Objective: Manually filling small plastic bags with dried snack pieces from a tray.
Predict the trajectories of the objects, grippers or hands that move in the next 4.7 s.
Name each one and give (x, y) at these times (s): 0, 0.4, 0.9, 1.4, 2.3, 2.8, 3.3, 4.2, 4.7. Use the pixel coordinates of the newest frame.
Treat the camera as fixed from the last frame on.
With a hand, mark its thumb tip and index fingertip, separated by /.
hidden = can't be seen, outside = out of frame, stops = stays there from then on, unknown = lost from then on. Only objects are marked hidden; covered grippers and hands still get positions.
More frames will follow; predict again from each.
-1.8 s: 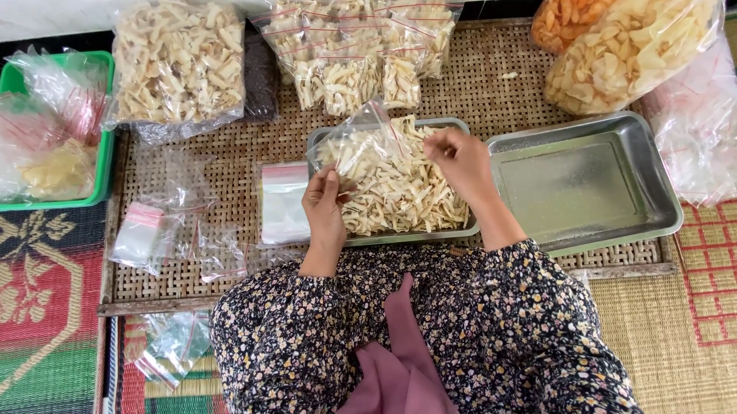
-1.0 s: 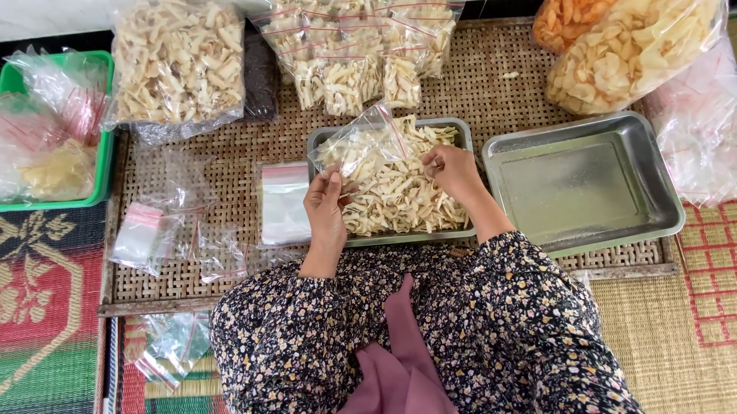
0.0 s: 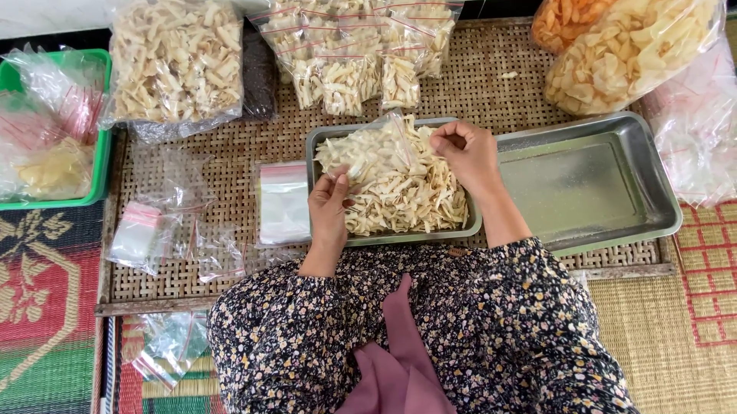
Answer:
small clear zip bag with snack pieces: (374, 154) (386, 154) (386, 155) (381, 160) (361, 149) (359, 149) (367, 153) (375, 169) (372, 158)
left hand: (343, 176)/(346, 166) (353, 175)/(355, 163) (346, 174)/(352, 167) (354, 177)/(358, 169) (340, 175)/(339, 169) (341, 174)/(341, 172) (346, 175)/(342, 166) (366, 181)/(360, 166) (357, 180)/(352, 168)
right hand: (434, 142)/(432, 139) (440, 141)/(433, 141) (438, 143)/(431, 143) (409, 168)/(406, 164) (433, 160)/(430, 157) (422, 185)/(418, 183) (426, 144)/(429, 133) (391, 178)/(394, 166) (404, 161)/(391, 141)

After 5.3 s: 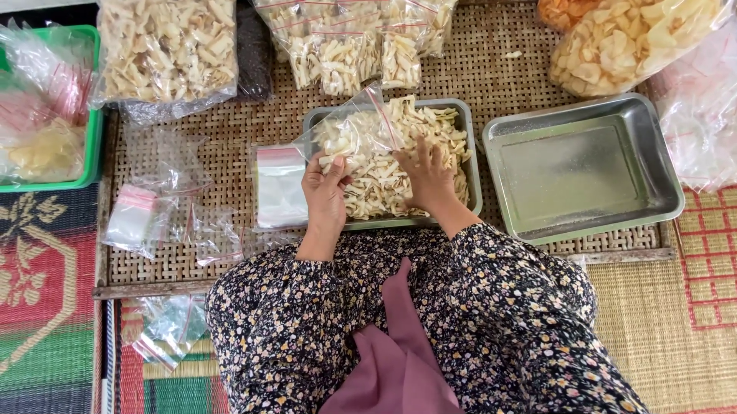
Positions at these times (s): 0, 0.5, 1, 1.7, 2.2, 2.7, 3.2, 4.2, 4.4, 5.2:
small clear zip bag with snack pieces: (351, 130) (351, 129) (353, 130) (346, 129) (346, 131) (348, 130) (349, 129) (380, 140) (377, 146) (348, 128)
left hand: (337, 157)/(330, 151) (339, 156)/(331, 148) (344, 157)/(336, 149) (335, 156)/(326, 150) (337, 156)/(327, 148) (337, 155)/(326, 147) (337, 157)/(328, 147) (362, 164)/(353, 147) (365, 166)/(357, 145) (331, 155)/(320, 146)
right hand: (405, 206)/(399, 157) (427, 164)/(422, 150) (436, 139)/(432, 125) (417, 162)/(409, 158) (428, 168)/(424, 164) (411, 175)/(407, 168) (439, 120)/(432, 110) (416, 129)/(417, 123) (397, 149)/(400, 143) (393, 200)/(379, 174)

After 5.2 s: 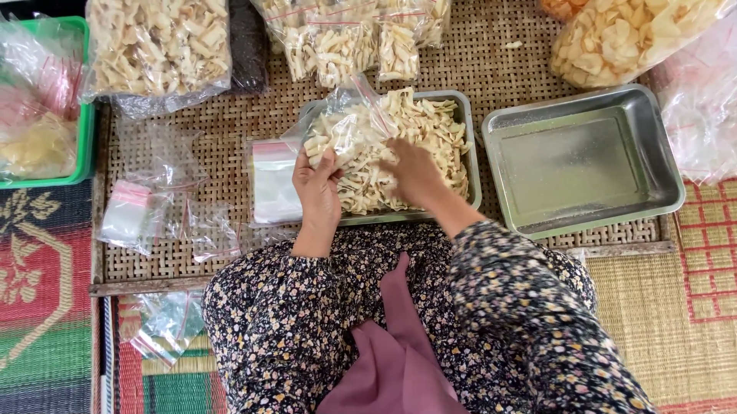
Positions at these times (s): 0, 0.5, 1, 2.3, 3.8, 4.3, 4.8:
small clear zip bag with snack pieces: (346, 122) (349, 123) (329, 123) (329, 128) (340, 133) (343, 132) (347, 132)
left hand: (328, 149)/(317, 141) (335, 150)/(324, 140) (317, 150)/(307, 145) (314, 157)/(301, 149) (326, 160)/(314, 154) stops
right hand: (392, 195)/(377, 168) (415, 167)/(416, 156) (415, 160)/(413, 134) (383, 164)/(383, 132) (437, 201)/(447, 147) (431, 161)/(428, 144) (401, 161)/(384, 143)

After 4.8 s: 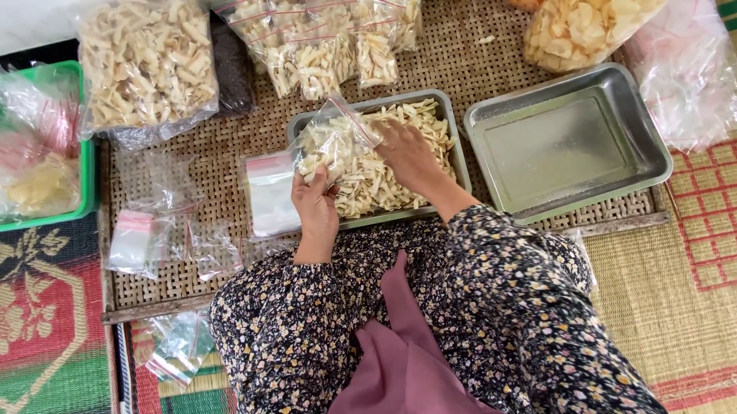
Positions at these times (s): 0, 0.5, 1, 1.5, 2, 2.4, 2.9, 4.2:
small clear zip bag with snack pieces: (334, 139) (333, 137) (347, 141) (365, 151) (365, 154) (359, 154) (356, 150) (315, 132)
left hand: (320, 167)/(301, 167) (320, 166)/(304, 162) (337, 166)/(327, 159) (354, 168)/(346, 155) (360, 174)/(353, 164) (351, 165)/(348, 146) (342, 162)/(340, 142) (297, 157)/(293, 144)
right hand: (389, 161)/(371, 146) (407, 154)/(408, 154) (419, 116)/(418, 112) (397, 140)/(392, 134) (388, 148)/(381, 145) (383, 150)/(379, 145) (383, 149)/(380, 150) (389, 196)/(369, 171)

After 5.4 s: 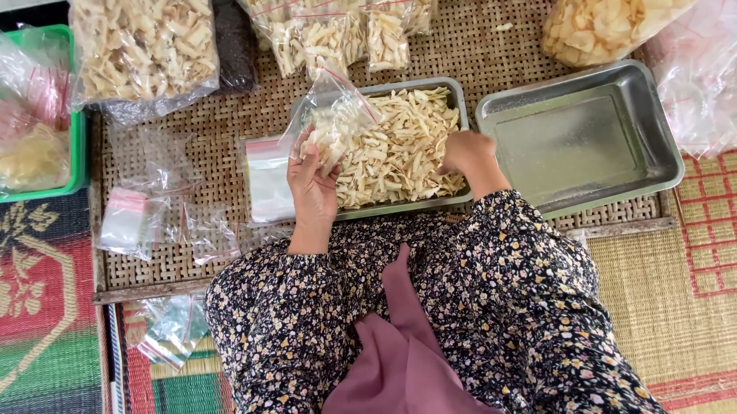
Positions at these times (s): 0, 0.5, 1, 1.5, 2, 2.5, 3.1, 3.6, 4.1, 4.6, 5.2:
small clear zip bag with snack pieces: (330, 117) (331, 119) (333, 120) (334, 121) (336, 121) (338, 120) (339, 120) (341, 120) (342, 121) (359, 125) (366, 131)
left hand: (311, 145)/(307, 131) (312, 147)/(308, 131) (315, 147)/(310, 131) (315, 149)/(309, 135) (318, 149)/(313, 135) (319, 148)/(314, 134) (319, 147)/(314, 133) (320, 145)/(314, 131) (321, 145)/(315, 131) (337, 149)/(333, 131) (355, 151)/(353, 129)
right hand: (443, 175)/(458, 160) (425, 185)/(457, 138) (409, 155)/(422, 138) (435, 193)/(457, 160) (420, 150)/(428, 129) (455, 143)/(447, 147) (413, 143)/(418, 128) (417, 144)/(415, 140) (407, 153)/(407, 149) (420, 104)/(424, 102) (382, 135)/(389, 130)

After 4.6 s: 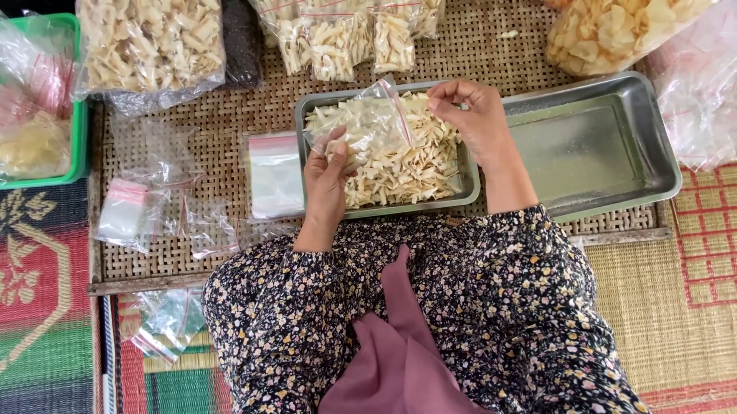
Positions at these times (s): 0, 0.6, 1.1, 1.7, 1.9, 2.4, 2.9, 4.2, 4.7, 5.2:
small clear zip bag with snack pieces: (364, 124) (372, 131) (367, 139) (351, 121) stops
left hand: (341, 147)/(338, 130) (360, 149)/(359, 128) (362, 153)/(358, 131) (333, 147)/(329, 134) (332, 146)/(327, 134) (333, 145)/(328, 133) (334, 145)/(327, 131) (333, 144)/(324, 131) (332, 145)/(324, 133) (337, 142)/(328, 128)
right hand: (426, 106)/(430, 103) (388, 134)/(394, 130) (384, 153)/(389, 145) (434, 145)/(437, 147) (440, 172)/(458, 159) (423, 173)/(431, 165) (403, 154)/(405, 126) (421, 137)/(428, 122) (435, 137)/(435, 135) (439, 131)/(437, 127)

